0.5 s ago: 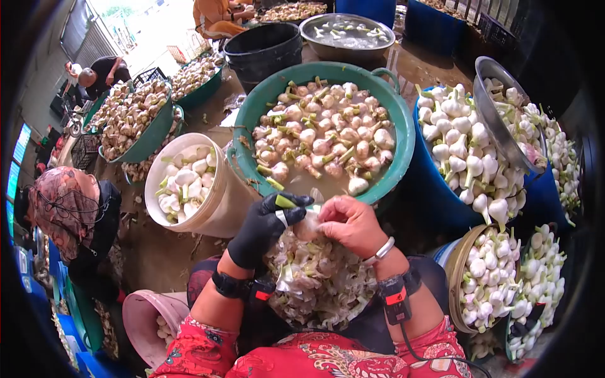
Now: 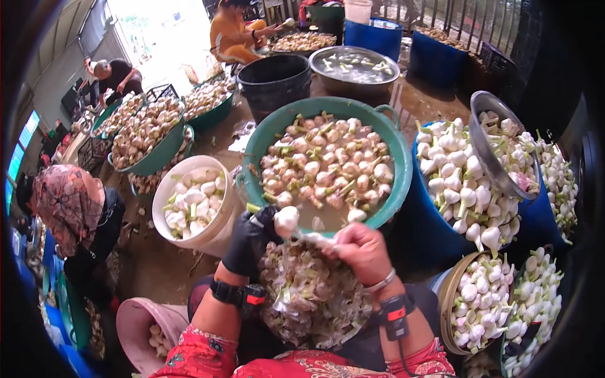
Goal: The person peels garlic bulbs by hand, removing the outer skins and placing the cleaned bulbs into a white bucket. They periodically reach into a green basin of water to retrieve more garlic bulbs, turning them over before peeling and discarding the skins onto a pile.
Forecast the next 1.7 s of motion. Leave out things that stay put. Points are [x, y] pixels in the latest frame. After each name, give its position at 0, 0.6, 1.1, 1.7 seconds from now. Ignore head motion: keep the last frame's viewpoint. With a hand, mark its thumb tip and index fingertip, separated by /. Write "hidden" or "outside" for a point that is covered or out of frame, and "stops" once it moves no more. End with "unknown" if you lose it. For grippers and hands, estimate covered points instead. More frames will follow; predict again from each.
garlic bulb with green stem: [286, 219] [319, 223] [319, 240] [293, 222]
left hand: [281, 226]/[284, 213] [306, 236]/[306, 223] [320, 267]/[322, 260] [263, 222]/[270, 216]
right hand: [340, 247]/[345, 248] [324, 234]/[331, 234] [333, 244]/[331, 246] [324, 266]/[318, 267]

